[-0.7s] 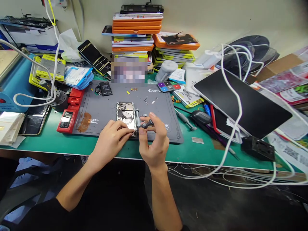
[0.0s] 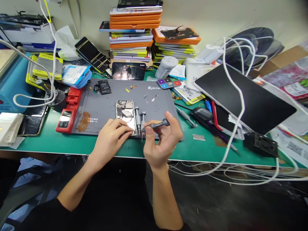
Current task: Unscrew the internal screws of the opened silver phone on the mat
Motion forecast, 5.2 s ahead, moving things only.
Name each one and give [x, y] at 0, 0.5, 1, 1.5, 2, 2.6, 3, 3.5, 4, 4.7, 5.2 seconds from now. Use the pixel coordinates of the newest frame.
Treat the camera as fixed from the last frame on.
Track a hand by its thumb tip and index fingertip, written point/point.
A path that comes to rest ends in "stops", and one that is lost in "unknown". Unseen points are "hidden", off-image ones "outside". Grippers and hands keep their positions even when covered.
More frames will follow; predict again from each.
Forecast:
gray precision screwdriver: [158, 124] [149, 124] [142, 128] [144, 128] [153, 127] [164, 126] [168, 126] [170, 126] [163, 126] [128, 126] [119, 130]
small black phone module: hidden hidden hidden hidden hidden hidden hidden [124, 131] [93, 114] stops
left hand: [131, 132]/[132, 131] [131, 131]/[133, 131] [131, 132]/[133, 131] [131, 132]/[133, 130] [131, 132]/[131, 132] [131, 132]/[131, 132] [128, 130]/[132, 128] [128, 133]/[131, 131] [91, 113]/[93, 112] [113, 125]/[113, 126] [117, 129]/[117, 130]
right hand: [146, 129]/[165, 115] [141, 130]/[154, 115] [142, 134]/[144, 118] [145, 133]/[150, 117] [141, 130]/[159, 118] [148, 127]/[166, 113] [151, 127]/[168, 112] [152, 127]/[169, 112] [147, 128]/[165, 112] [124, 129]/[134, 113] [127, 131]/[124, 117]

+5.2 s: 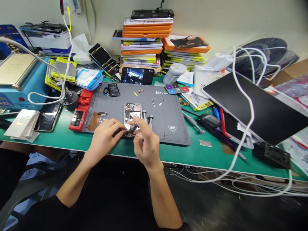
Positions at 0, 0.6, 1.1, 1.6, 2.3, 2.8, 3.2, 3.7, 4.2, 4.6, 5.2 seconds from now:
gray precision screwdriver: [132, 129] [143, 126] [171, 114] [152, 119] [152, 119] hidden hidden hidden hidden hidden hidden
gray precision screwdriver: [151, 121] [151, 121] [151, 121] [151, 121] [156, 119] [143, 114] [138, 114] [131, 114] [138, 114] [145, 114] [142, 114]
left hand: [125, 130]/[125, 130] [127, 131]/[127, 131] [126, 130]/[127, 131] [127, 130]/[127, 130] [120, 124]/[123, 128] [119, 123]/[122, 124] [120, 124]/[123, 125] [120, 124]/[122, 125] [123, 125]/[123, 124] [123, 127]/[124, 127] [122, 125]/[120, 129]
right hand: [136, 132]/[135, 117] [134, 131]/[148, 117] [164, 116]/[168, 105] [150, 118]/[152, 123] [159, 110]/[159, 113] [137, 118]/[151, 99] [133, 119]/[142, 101] [131, 119]/[125, 105] [133, 119]/[141, 103] [140, 117]/[156, 100] [138, 118]/[147, 100]

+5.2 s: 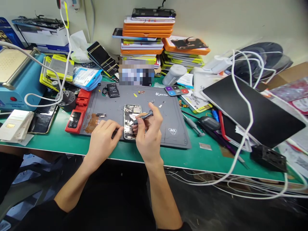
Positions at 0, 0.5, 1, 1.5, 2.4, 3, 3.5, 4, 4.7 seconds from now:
gray precision screwdriver: [143, 117] [136, 118] [138, 120] [144, 119] [151, 118] stops
tiny silver metal bracket: hidden hidden hidden hidden hidden [126, 125] hidden hidden [110, 110]
left hand: [122, 128]/[119, 132] [122, 128]/[119, 132] [122, 128]/[119, 132] [123, 126]/[123, 127] [126, 126]/[125, 127] [126, 126]/[124, 127] [108, 108]/[107, 110] [108, 107]/[110, 108] [108, 107]/[109, 109]
right hand: [139, 120]/[149, 103] [136, 123]/[133, 108] [140, 124]/[138, 107] [136, 121]/[146, 106] [146, 120]/[157, 104] stops

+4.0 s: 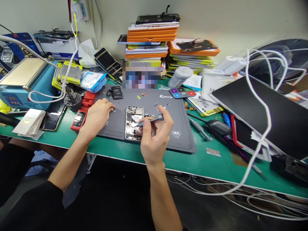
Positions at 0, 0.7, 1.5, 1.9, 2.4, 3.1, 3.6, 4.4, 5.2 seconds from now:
gray precision screwdriver: [152, 120] [151, 121] [151, 120] [151, 120] [152, 120] [141, 121] [138, 122] [132, 124] [143, 120]
left hand: [111, 107]/[114, 109] [111, 108]/[113, 109] [111, 107]/[113, 109] [109, 105]/[113, 107] [112, 109]/[112, 110] [114, 118]/[114, 115] [106, 114]/[108, 113] [124, 126]/[125, 127] [124, 128]/[124, 130]
right hand: [146, 122]/[158, 107] [146, 122]/[158, 107] [146, 122]/[157, 107] [146, 122]/[158, 107] [147, 122]/[158, 107] [134, 126]/[145, 110] [132, 127]/[140, 111] [135, 130]/[133, 114] [138, 126]/[149, 108]

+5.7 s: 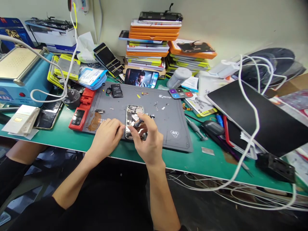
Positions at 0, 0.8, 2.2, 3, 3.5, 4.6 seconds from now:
gray precision screwdriver: [138, 123] [139, 123] [145, 119] [159, 120] stops
left hand: [123, 125]/[121, 132] [127, 129]/[123, 131] [128, 131]/[128, 132] [127, 131]/[126, 133] [108, 114]/[107, 116] [107, 111]/[111, 112]
right hand: [132, 127]/[138, 114] [142, 127]/[143, 110] [139, 124]/[150, 107] [149, 125]/[167, 110] stops

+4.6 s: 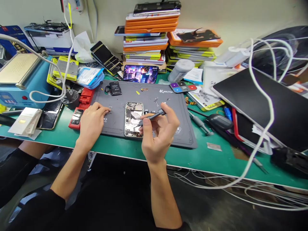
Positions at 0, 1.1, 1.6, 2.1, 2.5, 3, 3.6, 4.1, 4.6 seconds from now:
gray precision screwdriver: [154, 116] [152, 115] [148, 114] [138, 114] [136, 115] [133, 115] [142, 115] [163, 119] [156, 116]
left hand: [106, 110]/[110, 111] [123, 124]/[123, 125] [122, 126]/[123, 126] [122, 126]/[123, 126] [123, 125]/[123, 126] [122, 125]/[123, 126] [123, 126]/[123, 126] [121, 124]/[121, 127] [121, 124]/[121, 127]
right hand: [145, 122]/[161, 105] [143, 120]/[160, 103] [141, 119]/[154, 102] [134, 122]/[143, 102] [132, 121]/[138, 103] [136, 123]/[135, 103] [137, 121]/[150, 102] [161, 119]/[162, 110] [144, 115]/[149, 121]

